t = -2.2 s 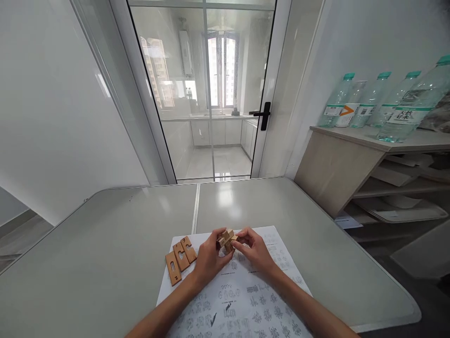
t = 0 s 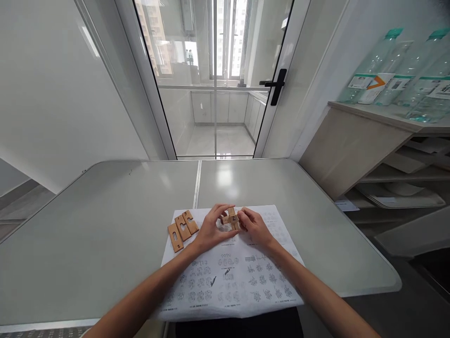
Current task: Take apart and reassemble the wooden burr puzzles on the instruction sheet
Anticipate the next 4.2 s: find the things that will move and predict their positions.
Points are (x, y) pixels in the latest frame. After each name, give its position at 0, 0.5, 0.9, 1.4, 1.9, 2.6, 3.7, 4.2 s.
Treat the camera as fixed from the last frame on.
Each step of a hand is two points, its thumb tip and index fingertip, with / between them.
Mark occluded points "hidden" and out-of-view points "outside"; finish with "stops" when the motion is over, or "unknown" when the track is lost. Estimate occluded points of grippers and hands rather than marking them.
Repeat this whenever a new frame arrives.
chunky wooden burr puzzle: (231, 220) (263, 210) (273, 212) stops
flat wooden piece with closed slot: (175, 237) (179, 240) (181, 235) (194, 226) (211, 225) (207, 215) (204, 207) (209, 207)
flat wooden piece with notched slot: (183, 227) (183, 227) (186, 227) (198, 221) (217, 222) stops
flat wooden piece with notched slot: (191, 222) (191, 222) (193, 222) (206, 218) (225, 223) (229, 209) (227, 211) (224, 216)
left hand: (241, 231)/(236, 206) (193, 244)/(184, 215) (195, 238)/(186, 211) (206, 233)/(201, 207) (222, 238)/(221, 208) (212, 229)/(208, 202) (194, 201)/(208, 200) (215, 219)/(204, 195)
right hand: (238, 211)/(243, 223) (267, 205)/(275, 219) (278, 206)/(285, 222) (281, 207)/(291, 225) (221, 237)/(215, 210) (233, 214)/(231, 200) (232, 215)/(229, 203) (230, 214)/(224, 209)

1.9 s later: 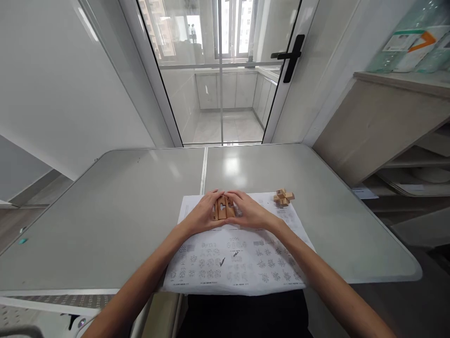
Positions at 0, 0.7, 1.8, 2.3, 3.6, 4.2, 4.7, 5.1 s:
flat wooden piece with closed slot: (216, 209) (212, 200) (208, 192) (214, 192) (225, 202) (224, 206) (226, 213) (232, 203)
flat wooden piece with notched slot: (230, 207) (235, 194) (232, 196) (229, 201) (233, 203) (232, 207) (224, 215) (230, 201)
left hand: (228, 223)/(226, 193) (217, 214)/(213, 188) (199, 186)/(213, 186) (220, 204)/(209, 180) (230, 219)/(224, 188) (231, 223)/(224, 190) (236, 233)/(229, 196) (231, 225)/(222, 190)
right hand: (227, 221)/(220, 196) (238, 199)/(236, 185) (237, 200)/(234, 189) (236, 200)/(229, 194) (237, 199)/(236, 203) (238, 197)/(236, 204) (231, 203)/(233, 208) (239, 196)/(237, 199)

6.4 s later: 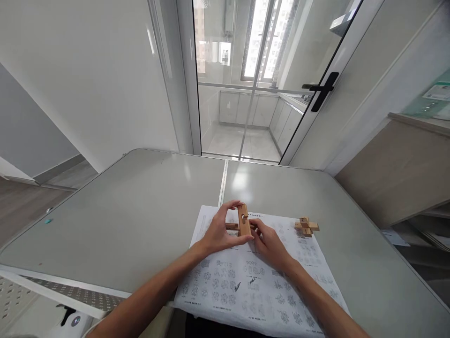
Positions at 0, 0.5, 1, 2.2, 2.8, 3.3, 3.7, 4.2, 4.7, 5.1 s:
flat wooden piece with closed slot: (245, 232) (245, 232) (245, 232) (244, 218) (257, 206) (282, 201) (289, 204) stops
flat wooden piece with notched slot: (243, 221) (244, 222) (244, 222) (244, 215) (258, 205) (281, 200) (287, 201) stops
flat wooden piece with notched slot: (240, 226) (240, 228) (242, 226) (243, 218) (257, 209) (282, 204) (287, 206) stops
left hand: (251, 238)/(241, 204) (251, 243)/(245, 205) (251, 243)/(248, 208) (246, 228)/(239, 201) (233, 201)/(233, 199) (231, 200)/(231, 198) (232, 200)/(232, 198) (235, 206)/(235, 208) (242, 221)/(239, 227) (243, 220)/(239, 226)
right hand: (251, 229)/(245, 226) (250, 231)/(244, 226) (251, 229)/(244, 226) (251, 225)/(249, 230) (266, 212)/(264, 216) (280, 207)/(282, 206) (285, 206)/(286, 209) (265, 210)/(267, 218) stops

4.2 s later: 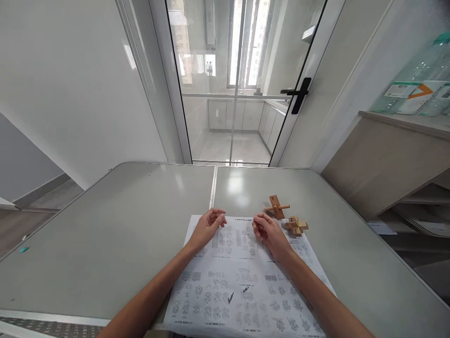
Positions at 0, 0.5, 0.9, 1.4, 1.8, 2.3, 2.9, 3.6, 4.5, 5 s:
flat wooden piece with closed slot: (277, 207) (277, 207) (277, 207) (277, 207) (277, 207) (277, 207) (277, 207) (278, 207) (247, 218) (239, 242)
flat wooden piece with notched slot: (276, 207) (276, 207) (276, 207) (276, 207) (276, 207) (276, 207) (276, 207) (276, 204) (245, 216) (238, 240)
flat wooden piece with notched slot: (276, 208) (276, 208) (276, 208) (276, 208) (276, 208) (276, 208) (276, 208) (277, 208) (248, 220) (241, 242)
left hand: (225, 215)/(225, 216) (233, 229)/(231, 235) (233, 228)/(231, 234) (232, 225)/(230, 231) (232, 225)/(230, 231) (232, 225)/(230, 231) (231, 225)/(230, 231) (231, 225)/(230, 231) (230, 222)/(229, 219) (243, 276)/(247, 222)
right hand: (254, 215)/(257, 223) (253, 216)/(256, 223) (253, 216)/(256, 223) (253, 216)/(256, 223) (254, 215)/(256, 223) (255, 215)/(256, 222) (256, 219)/(256, 220) (273, 204)/(268, 213) (249, 226)/(263, 243) (247, 248)/(264, 260)

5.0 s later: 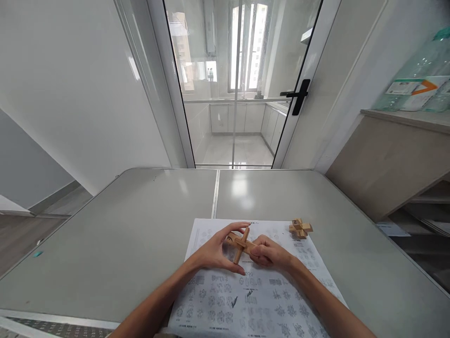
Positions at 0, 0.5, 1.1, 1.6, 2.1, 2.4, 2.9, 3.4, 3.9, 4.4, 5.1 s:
flat wooden piece with closed slot: (241, 245) (238, 239) (238, 239) (237, 236) (233, 244) (232, 242) (244, 235) (247, 231) (247, 231) (240, 238) (237, 238)
flat wooden piece with notched slot: (240, 242) (235, 238) (235, 237) (237, 231) (235, 229) (223, 216) (220, 221) (221, 228) (217, 220) (215, 223) (215, 223)
flat wooden piece with notched slot: (243, 245) (239, 240) (240, 239) (236, 234) (232, 236) (231, 241) (240, 234) (242, 230) (242, 230) (237, 237) (237, 237)
left hand: (246, 279)/(249, 225) (245, 269)/(241, 223) (247, 268)/(240, 221) (243, 253)/(233, 211) (236, 240)/(233, 212) (226, 221)/(221, 206) (226, 230)/(217, 209) (226, 237)/(228, 217) (219, 226)/(224, 215) (246, 269)/(240, 216) (245, 262)/(242, 220)
right hand: (249, 250)/(267, 263) (246, 237)/(257, 256) (245, 236)/(252, 252) (245, 233)/(249, 249) (241, 240)/(249, 253) (240, 242)/(251, 255) (250, 228)/(257, 245) (253, 224)/(259, 241) (253, 223)/(259, 239) (247, 230)/(253, 249) (247, 229)/(253, 250)

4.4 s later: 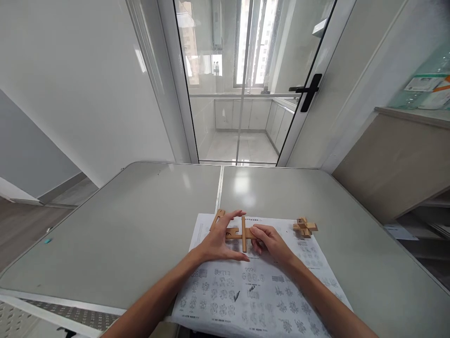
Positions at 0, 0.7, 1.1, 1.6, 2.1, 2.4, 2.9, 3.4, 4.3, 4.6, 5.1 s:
flat wooden piece with closed slot: (244, 234) (241, 234) (242, 234) (240, 231) (234, 223) (232, 224) (232, 225) (232, 225) (228, 230) (227, 230) hidden
flat wooden piece with notched slot: (241, 233) (241, 233) (242, 234) (246, 230) (251, 220) (249, 220) (245, 219) (246, 219) (234, 228) (233, 228) (227, 223)
left hand: (249, 264)/(244, 212) (248, 257)/(246, 216) (248, 256)/(247, 218) (248, 252)/(245, 216) (241, 238)/(234, 206) (239, 238)/(234, 211) (240, 239)/(235, 211) (240, 238)/(237, 213) (241, 239)/(243, 216) (236, 237)/(244, 220) (230, 227)/(234, 216)
right hand: (251, 226)/(256, 245) (252, 225)/(257, 246) (251, 226)/(258, 246) (256, 223)/(263, 242) (262, 216)/(266, 233) (257, 218)/(260, 234) (252, 223)/(255, 231) (251, 226)/(253, 227) (246, 239)/(235, 227) (247, 238)/(236, 224) (303, 226)/(294, 218)

